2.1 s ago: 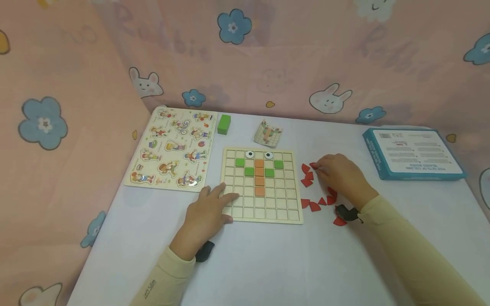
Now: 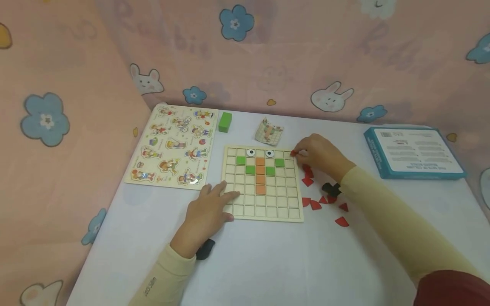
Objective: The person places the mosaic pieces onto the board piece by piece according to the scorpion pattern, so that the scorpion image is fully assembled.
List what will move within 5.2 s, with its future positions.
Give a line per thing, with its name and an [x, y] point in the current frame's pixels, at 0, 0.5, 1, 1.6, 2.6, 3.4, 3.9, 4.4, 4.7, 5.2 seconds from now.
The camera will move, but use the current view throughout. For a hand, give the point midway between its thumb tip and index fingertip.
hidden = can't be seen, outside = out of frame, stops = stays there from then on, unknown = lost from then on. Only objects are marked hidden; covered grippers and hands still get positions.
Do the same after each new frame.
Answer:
red quarter-circle tile: [293, 154] [279, 155] stops
red quarter-circle tile: [306, 168] [306, 168] [306, 168] [310, 163] [317, 164] [304, 159] [288, 163] stops
right hand: [302, 156] [288, 159] [302, 157] [319, 169] [322, 167] [310, 165] [295, 167] [302, 161] [317, 174] [323, 177]

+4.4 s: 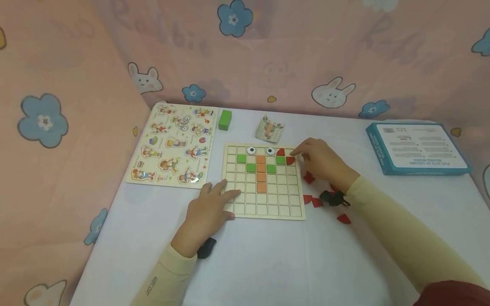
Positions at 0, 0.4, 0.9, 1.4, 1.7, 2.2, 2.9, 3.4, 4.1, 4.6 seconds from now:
red quarter-circle tile: [309, 174] [310, 171] [316, 168] [315, 168] [316, 169] [316, 168] [316, 167] [317, 168] [294, 160] [270, 160]
right hand: [304, 159] [318, 172] [324, 175] [325, 174] [325, 174] [325, 175] [322, 172] [323, 175] [297, 167] [276, 162]

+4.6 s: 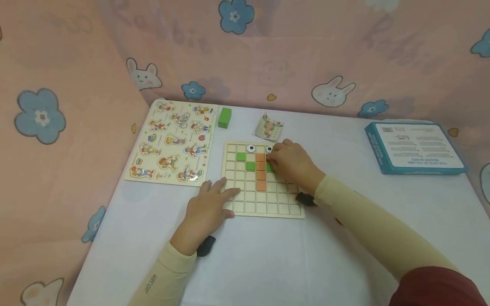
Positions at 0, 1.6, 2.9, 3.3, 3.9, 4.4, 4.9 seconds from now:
red quarter-circle tile: hidden [308, 176] [316, 176] [315, 177] [316, 169] [287, 154] [239, 145]
right hand: [275, 160] [315, 179] [319, 179] [320, 181] [325, 177] [294, 154] [246, 143]

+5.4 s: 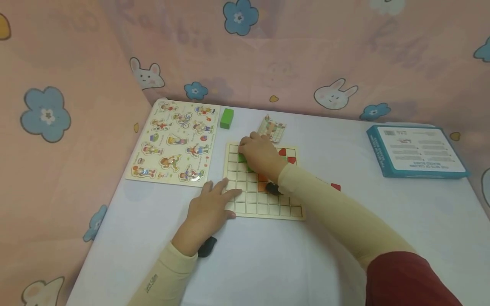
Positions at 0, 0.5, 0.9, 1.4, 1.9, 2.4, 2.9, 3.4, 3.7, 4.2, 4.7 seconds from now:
red quarter-circle tile: [335, 187] [335, 187] [335, 187] [336, 187] [348, 176] [279, 152] [234, 156] stops
right hand: [251, 152] [254, 151] [311, 151] [339, 192] [352, 180] [284, 155] [239, 158] [241, 159] [246, 153] [307, 170] [312, 203]

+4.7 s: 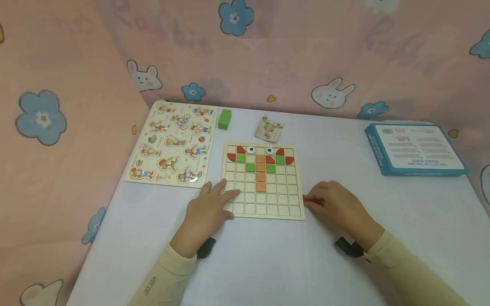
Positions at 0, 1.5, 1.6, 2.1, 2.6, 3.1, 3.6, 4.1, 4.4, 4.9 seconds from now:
red quarter-circle tile: [306, 199] [288, 183] [277, 182] [270, 178] stops
red quarter-circle tile: [316, 203] [316, 203] [316, 203] [316, 203] [316, 203] [316, 203] [315, 203] [313, 199] [312, 197] [286, 182]
right hand: [311, 203] [291, 188] [283, 186] [277, 182] [287, 174] [326, 202] [322, 202] [319, 205] [319, 204] [291, 189]

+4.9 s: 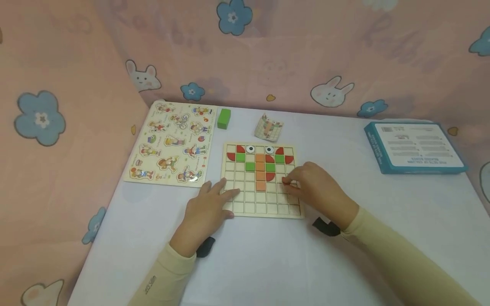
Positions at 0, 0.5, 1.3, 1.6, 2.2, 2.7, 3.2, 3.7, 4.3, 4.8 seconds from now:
red quarter-circle tile: [286, 181] [249, 176] stops
red triangle tile: hidden [322, 194] [322, 194] [322, 194] [318, 195] [271, 199] [271, 199] [272, 199] [272, 199] hidden
red triangle tile: [345, 202] [345, 202] [345, 202] [345, 202] [345, 202] [345, 202] [345, 202] [344, 203] [295, 206] [271, 206]
right hand: [290, 188] [255, 180] [295, 174] [326, 196] [322, 198] [278, 201] [282, 204] [347, 206] [304, 207] [278, 210]

